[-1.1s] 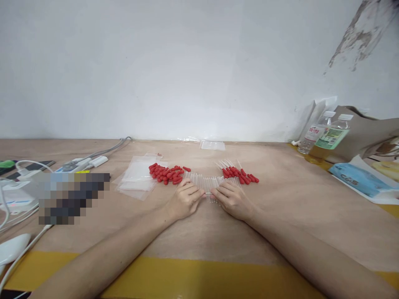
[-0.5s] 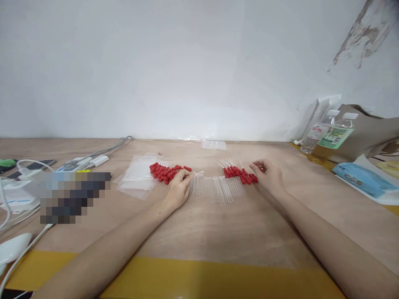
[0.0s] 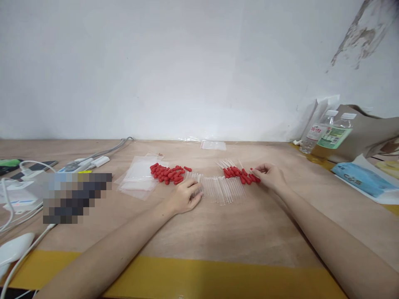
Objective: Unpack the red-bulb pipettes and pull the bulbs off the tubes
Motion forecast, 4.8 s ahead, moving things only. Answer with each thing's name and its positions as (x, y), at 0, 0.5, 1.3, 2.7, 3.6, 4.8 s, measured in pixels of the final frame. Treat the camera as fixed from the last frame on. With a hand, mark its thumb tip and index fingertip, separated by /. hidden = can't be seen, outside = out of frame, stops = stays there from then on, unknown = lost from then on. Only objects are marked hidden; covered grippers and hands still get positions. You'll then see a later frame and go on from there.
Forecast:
red rubber bulb: hidden hidden (239, 161) (217, 198) (249, 167) hidden
clear pipette tube: hidden hidden (235, 150) (209, 198) (195, 181) hidden
left hand: (201, 194)/(204, 188) (203, 202)/(212, 187) (199, 192)/(200, 170) (203, 197)/(206, 199) (198, 186)/(202, 187) (199, 187)/(199, 169)
right hand: (253, 171)/(255, 172) (251, 169)/(252, 173) (238, 155)/(238, 159) (223, 200)/(215, 198) (251, 168)/(253, 168) (234, 162)/(234, 164)

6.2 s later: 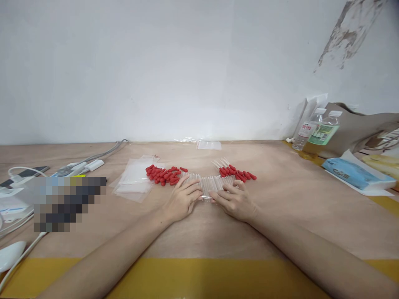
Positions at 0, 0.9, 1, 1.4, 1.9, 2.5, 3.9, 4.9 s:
red rubber bulb: (212, 198) (250, 167) (253, 169) (254, 169) hidden hidden hidden hidden
clear pipette tube: (205, 197) (193, 184) (194, 188) hidden hidden hidden hidden hidden
red rubber bulb: hidden hidden hidden hidden hidden (225, 168) (215, 199) (251, 163)
clear pipette tube: hidden hidden hidden hidden hidden (212, 159) (209, 199) (201, 183)
left hand: (198, 195)/(202, 197) (194, 187)/(199, 181) (197, 190)/(200, 182) (196, 188)/(198, 181) (194, 188)/(192, 173) (195, 188)/(192, 168) (204, 200)/(211, 199) (198, 186)/(207, 180)
right hand: (216, 197)/(211, 195) (249, 166)/(253, 166) (247, 168)/(252, 169) (253, 163)/(254, 169) (230, 164)/(234, 170) (224, 165)/(224, 166) (220, 201)/(212, 198) (252, 166)/(252, 160)

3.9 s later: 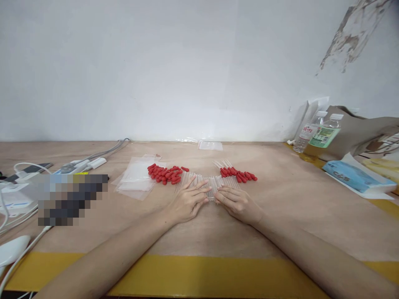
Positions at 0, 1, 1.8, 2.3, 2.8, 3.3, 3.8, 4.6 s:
red rubber bulb: (216, 199) (252, 164) (252, 168) hidden hidden hidden hidden hidden
clear pipette tube: (210, 199) (202, 183) (202, 189) hidden hidden hidden hidden hidden
red rubber bulb: hidden hidden hidden hidden hidden (214, 194) (213, 199) (222, 199)
left hand: (206, 199)/(212, 199) (200, 185)/(208, 180) (204, 191)/(208, 182) (201, 190)/(204, 184) (200, 191)/(203, 185) (206, 197)/(211, 192) (206, 199)/(212, 197) (202, 197)/(205, 199)
right hand: (221, 201)/(213, 198) (253, 167)/(253, 161) (250, 163)/(250, 169) (235, 166)/(239, 167) unknown

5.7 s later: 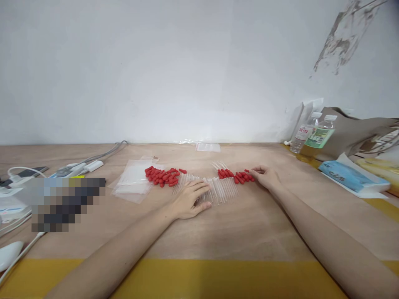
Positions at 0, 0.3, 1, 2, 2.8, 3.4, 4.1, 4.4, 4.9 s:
red rubber bulb: hidden hidden (231, 172) (213, 198) (246, 166) (251, 167) (253, 169) hidden hidden
clear pipette tube: hidden hidden (223, 165) (208, 198) (192, 179) (198, 187) hidden hidden hidden
left hand: (210, 206)/(213, 188) (210, 207)/(215, 190) (206, 201)/(208, 182) (206, 200)/(208, 199) (193, 184)/(199, 178) (199, 189)/(204, 186) (210, 202)/(209, 185) stops
right hand: (249, 170)/(251, 172) (253, 169)/(251, 172) (230, 173)/(230, 175) (215, 200)/(214, 199) (247, 169)/(242, 164) (253, 169)/(252, 167) (251, 169)/(250, 168) (245, 163)/(246, 165) (223, 171)/(224, 176)

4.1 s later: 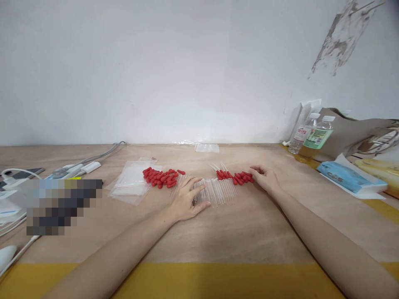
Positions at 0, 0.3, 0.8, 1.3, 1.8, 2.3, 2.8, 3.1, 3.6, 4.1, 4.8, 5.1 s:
red rubber bulb: hidden hidden (223, 171) (221, 170) (215, 197) (214, 201) (214, 202) (217, 202) (249, 171) (252, 167) hidden hidden
clear pipette tube: hidden hidden (214, 166) (213, 166) (205, 196) (208, 200) (209, 202) (210, 202) (180, 173) (180, 182) hidden hidden
left hand: (208, 204)/(207, 187) (208, 203)/(207, 187) (208, 205)/(206, 186) (205, 200)/(204, 183) (202, 196)/(207, 194) (204, 201)/(204, 202) (204, 202)/(202, 207) (203, 201)/(201, 208) (174, 176)/(177, 179) (183, 183)/(183, 182) (184, 184)/(184, 179) (185, 185)/(184, 177)
right hand: (250, 170)/(249, 169) (244, 164)/(245, 166) (221, 172)/(223, 177) (219, 169)/(222, 174) (218, 200)/(217, 195) (215, 202)/(213, 201) (219, 204)/(212, 201) (221, 204)/(215, 202) (250, 172)/(247, 169) (254, 170)/(255, 169) (242, 166)/(241, 167) (219, 171)/(223, 173)

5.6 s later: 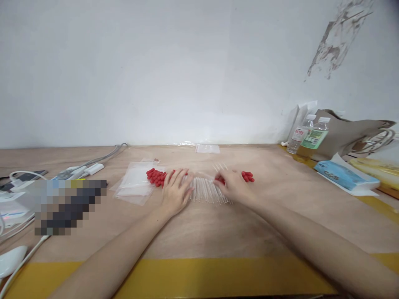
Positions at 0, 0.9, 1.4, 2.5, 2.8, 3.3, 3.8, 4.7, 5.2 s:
red rubber bulb: (218, 182) (211, 201) (214, 202) (248, 168) (247, 173) hidden hidden hidden hidden
clear pipette tube: (208, 177) (208, 200) (208, 203) (185, 185) (187, 188) hidden hidden hidden hidden
red-bulb pipette: hidden hidden hidden hidden hidden (233, 170) (228, 164) (209, 197) (209, 201)
left hand: (193, 187)/(196, 175) (204, 201)/(207, 200) (206, 201)/(204, 209) (187, 185)/(188, 184) (188, 188)/(189, 184) (189, 187)/(190, 183) (188, 186)/(189, 181) (204, 197)/(206, 199) (205, 200)/(204, 202)
right hand: (216, 181)/(217, 181) (214, 200)/(212, 200) (218, 201)/(214, 201) (250, 167)/(253, 170) (248, 170)/(248, 172) (236, 165)/(238, 170) (222, 157)/(226, 161) (214, 199)/(212, 198) (216, 201)/(214, 200)

